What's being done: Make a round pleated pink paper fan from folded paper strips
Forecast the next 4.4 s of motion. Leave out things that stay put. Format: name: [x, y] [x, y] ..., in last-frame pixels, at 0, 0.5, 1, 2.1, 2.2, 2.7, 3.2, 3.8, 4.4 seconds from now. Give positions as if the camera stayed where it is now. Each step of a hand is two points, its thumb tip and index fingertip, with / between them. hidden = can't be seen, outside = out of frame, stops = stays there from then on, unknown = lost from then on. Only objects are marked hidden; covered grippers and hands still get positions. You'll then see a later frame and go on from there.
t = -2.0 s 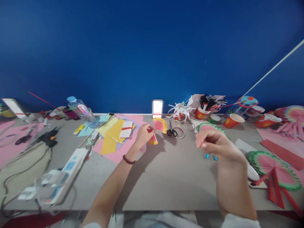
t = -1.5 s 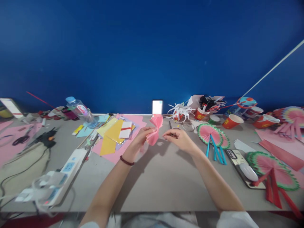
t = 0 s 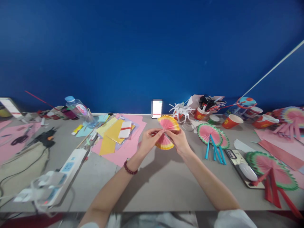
left hand: [164, 131]/[164, 131] [161, 130]/[162, 132] [161, 129]/[161, 131] [164, 132]/[159, 126] [164, 132]/[159, 126] [162, 133]/[160, 122] [162, 132]/[160, 122] [160, 131]/[156, 121] [159, 130]/[157, 122]
right hand: [165, 129]/[168, 128] [164, 132]/[166, 131] [163, 132]/[164, 130] [164, 131]/[165, 131] [163, 131]/[165, 131] [163, 131]/[166, 133] [162, 133]/[167, 135] [162, 133]/[163, 134] [163, 134]/[164, 135]

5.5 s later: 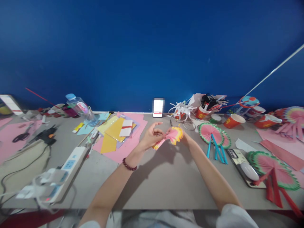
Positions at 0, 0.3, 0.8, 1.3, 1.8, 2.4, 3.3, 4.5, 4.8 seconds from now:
pink and yellow pleated paper fan: [169, 136] [173, 143] [169, 138] [163, 138] [163, 138] [164, 139] [166, 135] [166, 129] [166, 130]
left hand: [167, 137]/[163, 124] [170, 144]/[168, 131] [164, 138]/[166, 128] [163, 138]/[165, 127] [163, 138]/[164, 127] [163, 138]/[165, 126] [162, 137]/[164, 124] [164, 131]/[163, 129] [163, 130]/[162, 131]
right hand: [167, 132]/[169, 135] [168, 136]/[167, 136] [175, 127]/[173, 128] [166, 135]/[166, 138] [168, 135]/[166, 137] [167, 136]/[166, 139] [177, 127]/[172, 125] [164, 132]/[166, 131] [163, 133]/[164, 132]

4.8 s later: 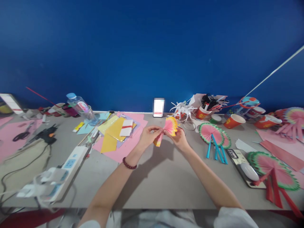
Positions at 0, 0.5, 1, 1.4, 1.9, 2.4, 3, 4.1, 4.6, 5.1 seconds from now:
pink and yellow pleated paper fan: [166, 130] [166, 130] [163, 128] [163, 128] [162, 128] [161, 127] [169, 138] [168, 146] [163, 139] [163, 131]
left hand: [163, 129]/[163, 131] [164, 129]/[163, 131] [162, 128]/[162, 130] [162, 128]/[163, 130] [162, 128]/[162, 130] [161, 127]/[160, 130] [170, 139]/[169, 141] [169, 145]/[166, 145] [167, 138]/[163, 140] [163, 132]/[160, 135]
right hand: [163, 133]/[165, 132] [164, 133]/[165, 131] [163, 133]/[162, 130] [163, 134]/[163, 132] [164, 133]/[165, 133] [166, 133]/[167, 134] [168, 137]/[174, 137] [170, 139]/[171, 141] [169, 137]/[168, 140] [170, 134]/[167, 137]

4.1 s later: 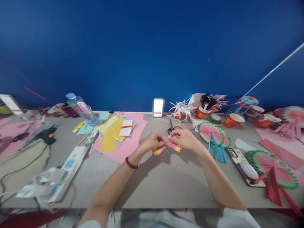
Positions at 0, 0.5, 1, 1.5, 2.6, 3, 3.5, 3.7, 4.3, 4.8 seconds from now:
pink and yellow pleated paper fan: [168, 145] [163, 138] [162, 131] [158, 128] [162, 129] [163, 129] stops
left hand: [168, 144]/[166, 144] [167, 137]/[162, 139] [162, 132]/[160, 134] [158, 129]/[158, 128] [162, 129]/[160, 131] [162, 129]/[159, 129] [163, 128]/[160, 129] [162, 127]/[160, 129] [164, 128]/[164, 128] [163, 129]/[163, 130]
right hand: [170, 138]/[171, 141] [169, 137]/[168, 139] [169, 134]/[167, 136] [168, 133]/[165, 134] [164, 131]/[163, 132] [165, 131]/[163, 131] [165, 130]/[166, 134] [165, 130]/[164, 132] [166, 129]/[170, 134] [165, 129]/[168, 135]

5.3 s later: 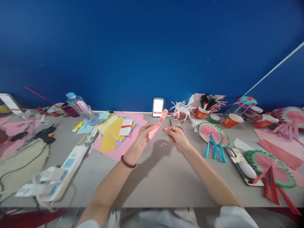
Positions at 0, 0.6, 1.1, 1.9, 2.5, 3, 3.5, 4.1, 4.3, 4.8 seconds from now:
pink and yellow pleated paper fan: [158, 125] [164, 130] [165, 130] [170, 147] [163, 140] [164, 134] [162, 130] stops
left hand: [157, 125]/[159, 127] [164, 130]/[164, 131] [165, 130]/[164, 132] [168, 146]/[167, 147] [168, 139]/[166, 140] [165, 135]/[166, 137] [161, 133]/[162, 133] [162, 130]/[160, 131] [161, 130]/[161, 129] [162, 130]/[161, 133]
right hand: [165, 129]/[164, 131] [166, 130]/[166, 133] [165, 131]/[169, 135] [171, 138]/[171, 139] [171, 136]/[169, 138] [170, 138]/[170, 140] [171, 136]/[171, 141] [171, 135]/[169, 137] stops

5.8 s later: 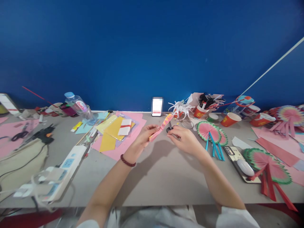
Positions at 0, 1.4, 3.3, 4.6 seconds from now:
pink and yellow pleated paper fan: [161, 128] [170, 145] [157, 126] [157, 127]
left hand: [161, 128]/[160, 129] [167, 143]/[166, 144] [157, 129]/[158, 127] [157, 128]/[156, 128]
right hand: [170, 135]/[168, 138] [167, 135]/[167, 137] [165, 131]/[162, 133] [162, 133]/[161, 134]

